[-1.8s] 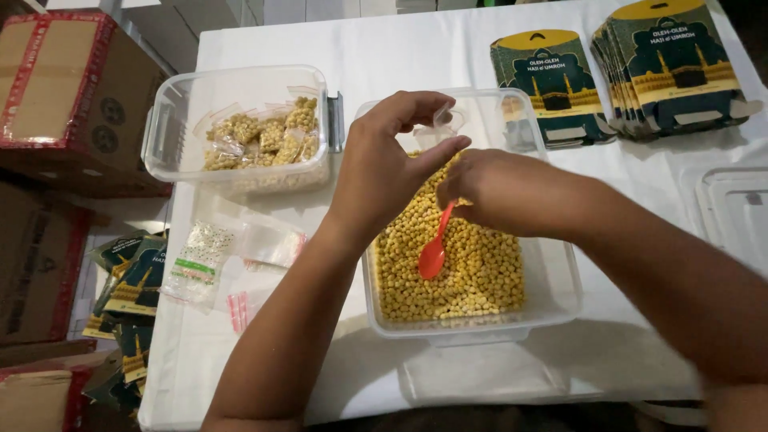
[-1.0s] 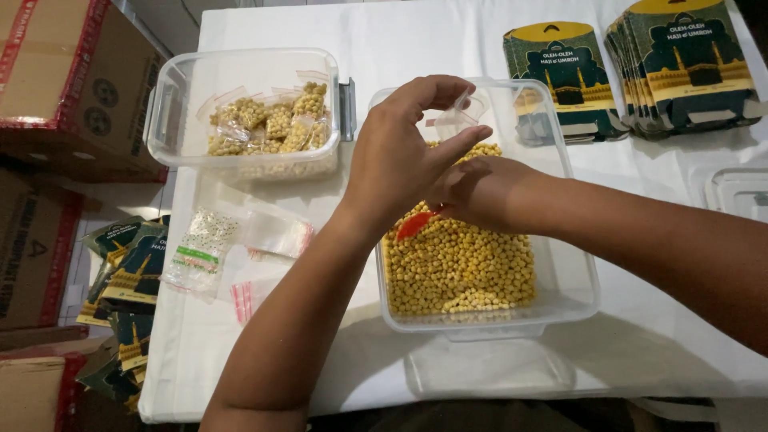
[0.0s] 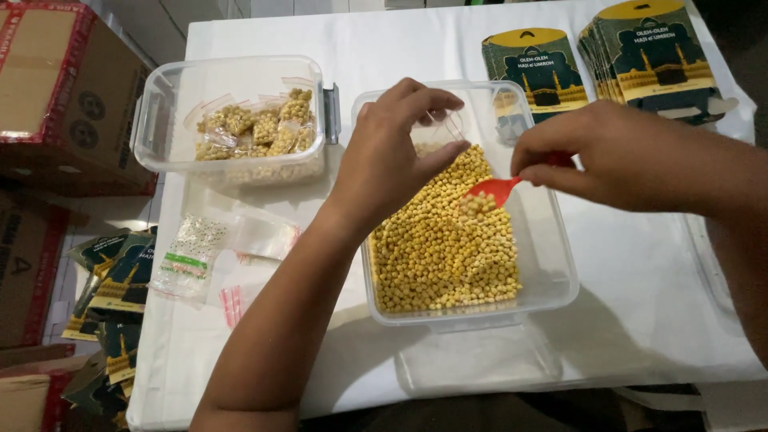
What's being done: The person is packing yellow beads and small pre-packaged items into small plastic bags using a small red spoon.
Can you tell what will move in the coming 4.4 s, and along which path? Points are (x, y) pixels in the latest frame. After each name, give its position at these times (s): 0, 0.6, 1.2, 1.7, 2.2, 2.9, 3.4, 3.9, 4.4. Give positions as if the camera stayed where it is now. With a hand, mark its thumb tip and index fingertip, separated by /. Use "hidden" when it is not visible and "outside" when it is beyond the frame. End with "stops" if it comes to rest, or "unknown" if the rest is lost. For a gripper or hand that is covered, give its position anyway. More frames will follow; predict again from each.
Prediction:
small red plastic spoon: (506, 186) (548, 130) (540, 130) (428, 265) (499, 194) (544, 127) (558, 115) (444, 273) (502, 196)
small clear zip bag: (438, 134) (455, 154) (449, 138) (439, 119) (445, 132) (459, 154) (453, 145) (452, 131) (447, 129)
left hand: (468, 147)/(459, 110) (482, 177)/(477, 128) (478, 151)/(464, 114) (472, 135)/(449, 89) (472, 150)/(460, 108) (486, 178)/(478, 129) (485, 164)/(472, 120) (475, 148)/(464, 103) (476, 145)/(464, 105)
right hand: (526, 179)/(523, 183) (579, 120)/(573, 110) (581, 124)/(567, 129) (451, 252)/(444, 267) (530, 187)/(512, 186) (583, 117)/(581, 115) (592, 105)/(585, 114) (471, 260)/(467, 272) (534, 186)/(522, 188)

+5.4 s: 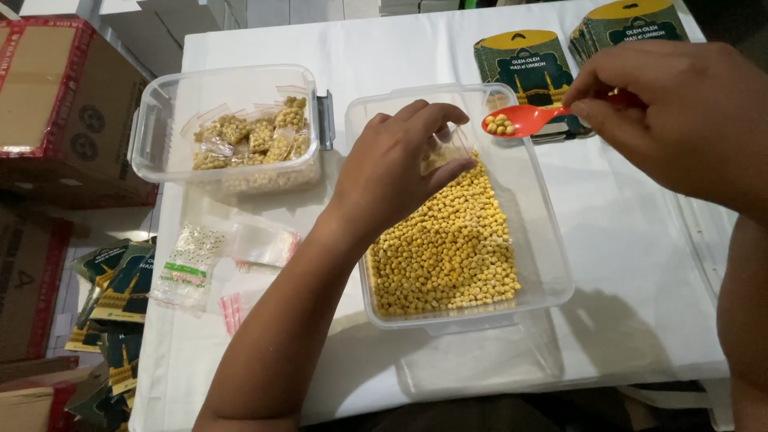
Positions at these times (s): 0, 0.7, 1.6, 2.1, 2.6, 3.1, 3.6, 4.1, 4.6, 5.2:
small red plastic spoon: (539, 116) (524, 148) (494, 199) (528, 128) (532, 134) (458, 267) (521, 170) (522, 124) (509, 161) (435, 230)
left hand: (473, 165)/(463, 125) (470, 161)/(454, 121) (467, 161)/(454, 124) (468, 176)/(461, 132) (461, 160)/(454, 119) (459, 152)/(454, 114) (469, 170)/(464, 99) (470, 172)/(470, 104) (469, 154)/(450, 132) (473, 156)/(443, 125)
right hand: (581, 106)/(578, 107) (555, 137)/(567, 158) (518, 193)/(514, 199) (566, 116)/(568, 117) (558, 119)/(579, 143) (479, 249)/(477, 255) (554, 163)/(547, 160) (558, 110)/(567, 111) (544, 143)/(545, 157) (466, 130)/(466, 130)

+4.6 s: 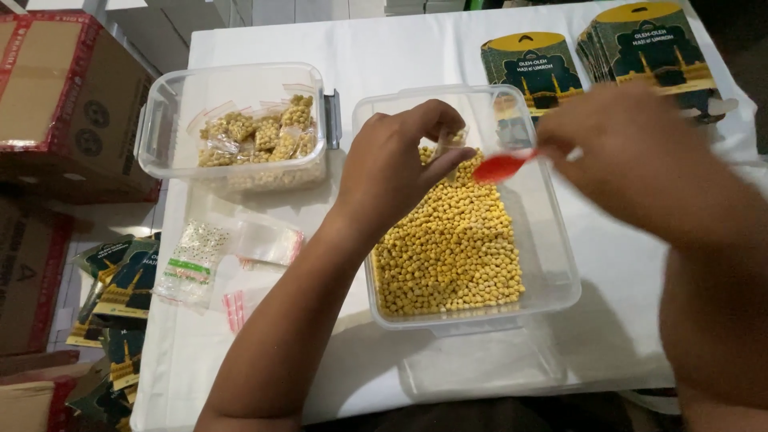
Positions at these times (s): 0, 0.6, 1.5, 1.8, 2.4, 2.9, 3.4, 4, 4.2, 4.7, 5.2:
small red plastic spoon: (514, 162) (438, 229) stops
small clear zip bag: (449, 142) (448, 137) (452, 129) (455, 132) (448, 125) (365, 70) (259, 135) hidden hidden hidden hidden
small clear zip bag: hidden hidden hidden hidden hidden hidden hidden hidden (264, 306) (266, 308) (236, 313)
left hand: (474, 155)/(455, 132) (478, 156)/(449, 125) (440, 110)/(439, 113) (448, 114)/(445, 117) (436, 109)/(435, 114) (378, 90)/(339, 29) (253, 115)/(250, 131) (252, 313)/(255, 327) (247, 323)/(244, 326) (252, 331)/(251, 315) (239, 305)/(239, 307)
right hand: (549, 145)/(550, 159) (472, 131)/(471, 131) (471, 106)/(474, 109) (466, 110)/(470, 113) (471, 110)/(475, 115) (456, 109)/(470, 88) (438, 131)/(444, 107) (432, 154)/(435, 136) (436, 157)/(439, 133) (434, 162)/(436, 138) (431, 163)/(433, 143)

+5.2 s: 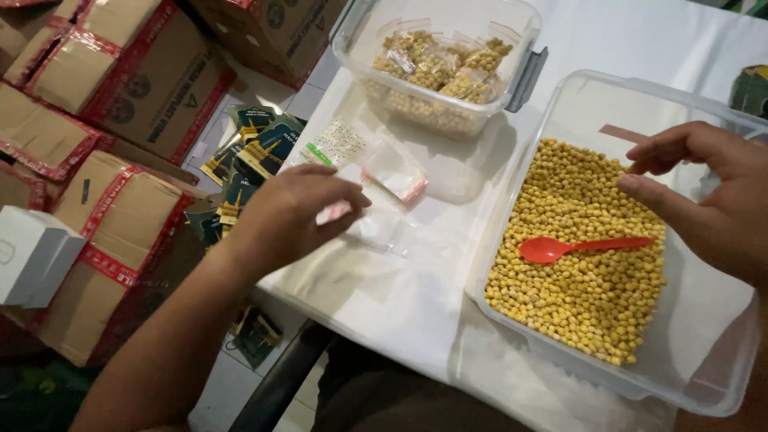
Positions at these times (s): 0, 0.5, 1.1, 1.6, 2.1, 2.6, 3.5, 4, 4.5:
small red plastic spoon: (574, 246) (574, 246) (574, 246) (574, 246) (574, 246) (574, 246) (574, 246) (574, 246) (551, 238)
small clear zip bag: (358, 218) (656, 180) (685, 147) (748, 119) (718, 140) (735, 133) (749, 164) (700, 138) (678, 138)
left hand: (363, 213)/(363, 215) (627, 180)/(748, 75) (698, 124)/outside (749, 142)/(747, 131) (715, 159)/(687, 159) (727, 165)/(719, 150) (728, 193)/outside (724, 167)/(747, 121) (698, 170)/(714, 113)
right hand: (620, 176)/(636, 156) (681, 218)/(705, 162) (707, 171)/(704, 168) (719, 145)/(725, 159) (716, 159)/(728, 179) (735, 153)/(740, 161) (730, 157)/(762, 185) (757, 191)/(714, 208) (620, 240)/(612, 239)

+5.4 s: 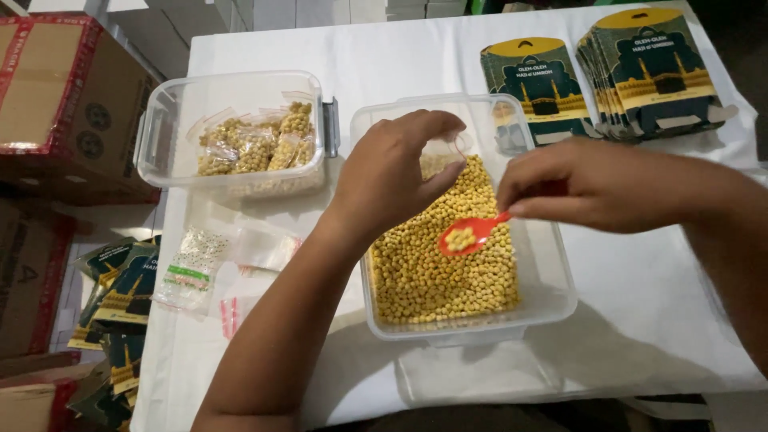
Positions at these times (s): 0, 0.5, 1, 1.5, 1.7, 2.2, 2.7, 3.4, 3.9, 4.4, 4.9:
small red plastic spoon: (486, 227) (537, 144) (532, 155) (442, 275) (462, 234) (529, 178) (555, 139) (524, 173) (447, 263) (503, 219) (555, 132)
small clear zip bag: (444, 154) (455, 167) (448, 143) (445, 136) (444, 136) (451, 148) (457, 166) (451, 149) (448, 141) (452, 151) (460, 161)
left hand: (466, 164)/(461, 128) (481, 178)/(477, 141) (473, 156)/(462, 118) (469, 148)/(457, 109) (471, 149)/(459, 113) (474, 159)/(468, 125) (480, 182)/(477, 142) (474, 162)/(470, 127) (471, 154)/(461, 121) (477, 164)/(471, 134) (484, 178)/(478, 139)
right hand: (513, 214)/(504, 222) (569, 135)/(568, 133) (567, 156)/(569, 163) (465, 261)/(464, 275) (481, 220)/(475, 230) (553, 168)/(545, 168) (592, 124)/(581, 120) (553, 161)/(572, 187) (474, 247)/(477, 258) (528, 209)/(528, 214) (584, 119)/(589, 122)

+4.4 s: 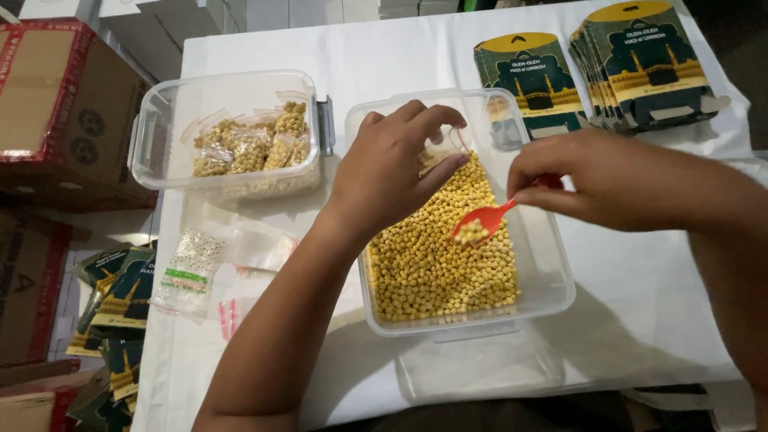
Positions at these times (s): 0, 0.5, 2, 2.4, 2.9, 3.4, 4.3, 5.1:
small red plastic spoon: (496, 214) (545, 125) (468, 229) (549, 144) (535, 123) (550, 103) (510, 195) (504, 182)
small clear zip bag: (444, 146) (452, 157) (440, 125) (451, 150) (452, 156) (444, 131) (440, 146) (447, 139)
left hand: (469, 159)/(462, 129) (476, 173)/(469, 135) (462, 142)/(451, 108) (476, 165)/(469, 125) (476, 173)/(471, 126) (462, 148)/(451, 109) (469, 156)/(462, 121) (469, 157)/(455, 122)
right hand: (521, 203)/(521, 208) (573, 112)/(579, 115) (487, 217)/(496, 229) (587, 138)/(581, 137) (568, 106)/(576, 113) (576, 94)/(589, 105) (539, 187)/(532, 190) (529, 164)/(527, 174)

